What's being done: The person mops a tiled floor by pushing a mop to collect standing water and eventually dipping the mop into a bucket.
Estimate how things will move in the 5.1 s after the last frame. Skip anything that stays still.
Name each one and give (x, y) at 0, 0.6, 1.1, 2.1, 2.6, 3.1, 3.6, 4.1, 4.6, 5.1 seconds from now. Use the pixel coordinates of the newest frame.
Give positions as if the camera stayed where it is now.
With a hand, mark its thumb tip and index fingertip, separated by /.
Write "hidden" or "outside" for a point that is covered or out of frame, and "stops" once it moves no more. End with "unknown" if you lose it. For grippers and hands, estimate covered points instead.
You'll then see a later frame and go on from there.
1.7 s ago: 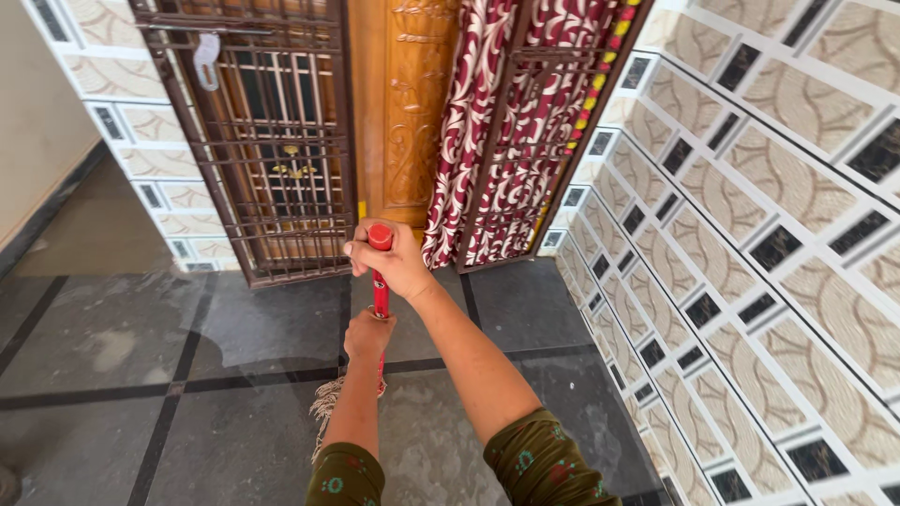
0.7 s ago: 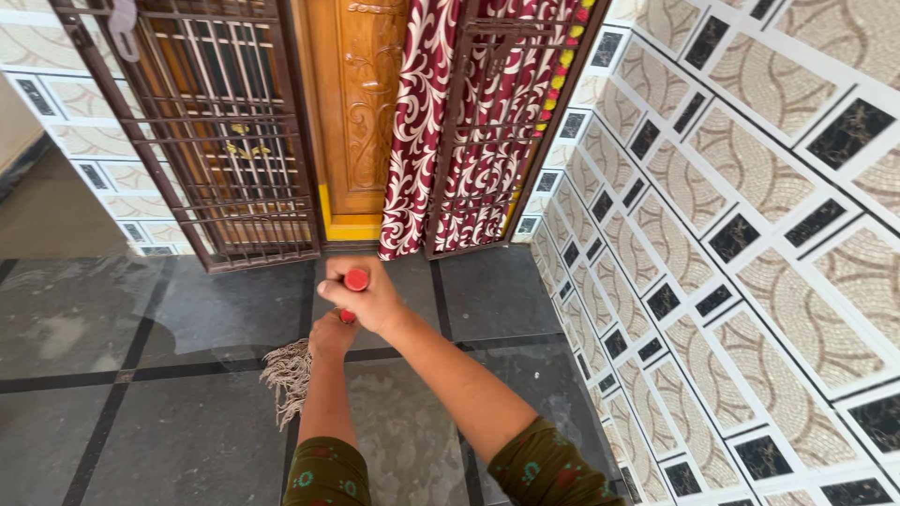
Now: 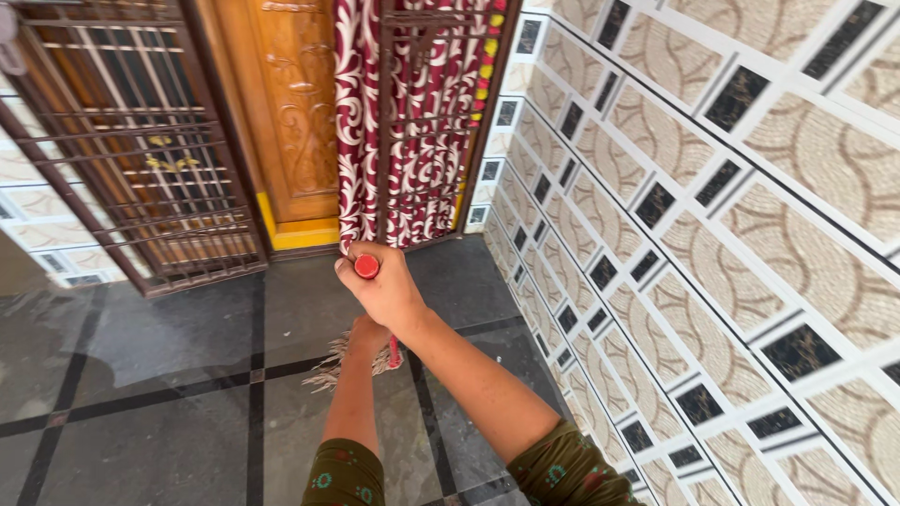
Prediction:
red-handled string mop: (380, 316) (434, 309) (418, 302) (370, 318) (350, 315) (304, 332) (288, 329) (266, 333) (251, 337) (248, 337)
left hand: (400, 318)/(390, 316) (445, 317)/(436, 323) (423, 311)/(411, 307) (380, 322)/(366, 320) (364, 322)/(346, 321) (321, 334)/(309, 334) (315, 336)/(301, 337) (300, 338)/(289, 339) (290, 339)/(280, 342) (287, 340)/(280, 342)
right hand: (338, 262)/(361, 276) (410, 186)/(440, 219) (412, 211)/(427, 231) (357, 252)/(374, 273) (326, 201)/(347, 228) (257, 264)/(277, 272) (227, 218)/(259, 230) (188, 220)/(222, 229) (160, 223)/(190, 232) (155, 227)/(184, 233)

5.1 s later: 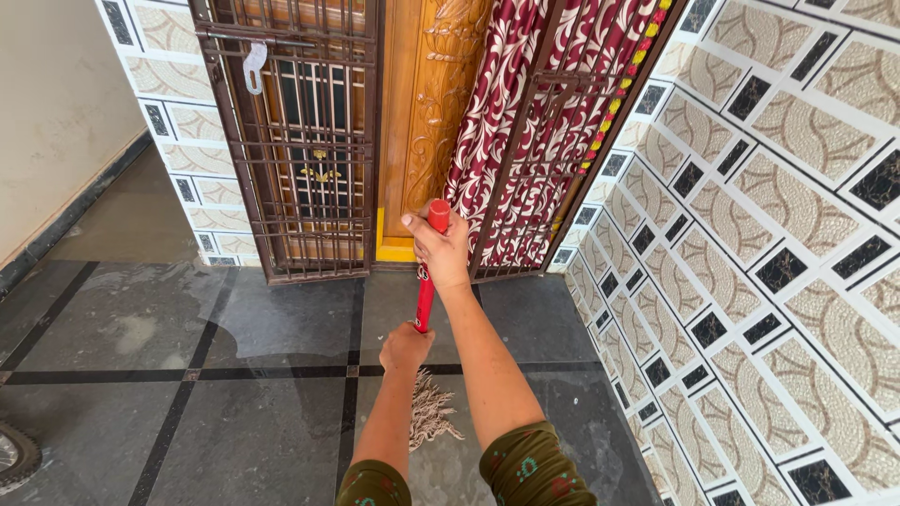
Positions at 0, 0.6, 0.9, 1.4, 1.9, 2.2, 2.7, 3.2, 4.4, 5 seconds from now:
red-handled string mop: (422, 320) (448, 323) (466, 323) (480, 325) (466, 335) (452, 342) (446, 334) (402, 335) (420, 360) (418, 368)
left hand: (431, 332)/(420, 333) (451, 333)/(439, 335) (465, 333)/(453, 334) (474, 333)/(463, 330) (462, 342)/(449, 337) (450, 349)/(438, 341) (449, 346)/(434, 341) (409, 345)/(397, 338) (419, 367)/(401, 368) (416, 373)/(398, 375)
right hand: (407, 218)/(423, 226) (452, 223)/(468, 233) (479, 225)/(493, 233) (506, 233)/(521, 244) (493, 277)/(505, 283) (473, 293)/(490, 299) (467, 224)/(484, 242) (402, 271)/(421, 282) (424, 262)/(449, 281) (419, 277)/(445, 294)

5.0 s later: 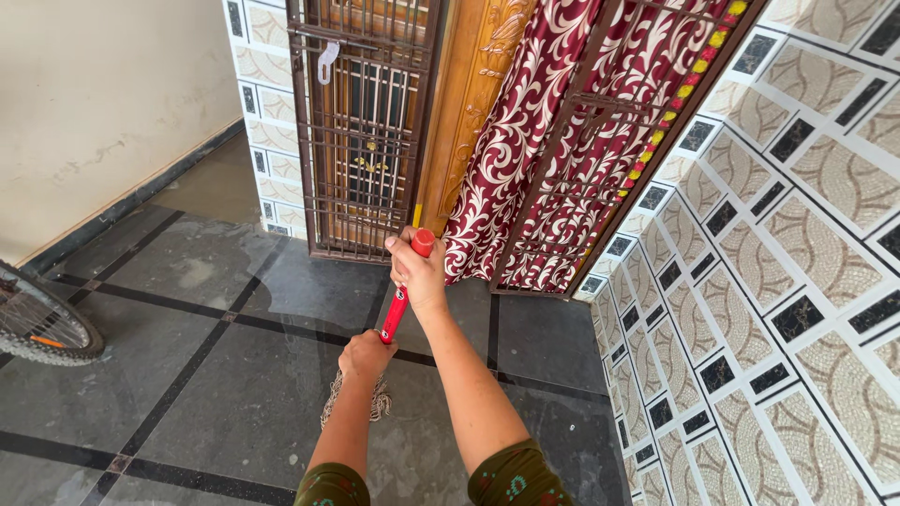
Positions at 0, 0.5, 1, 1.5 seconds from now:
red-handled string mop: (388, 330) (388, 343) (380, 368) (397, 386)
left hand: (395, 344)/(380, 344) (397, 355)/(383, 352) (392, 371)/(378, 367) (407, 387)/(392, 384)
right hand: (390, 239)/(410, 259) (389, 257)/(404, 273) (378, 288)/(395, 306) (402, 332)/(424, 347)

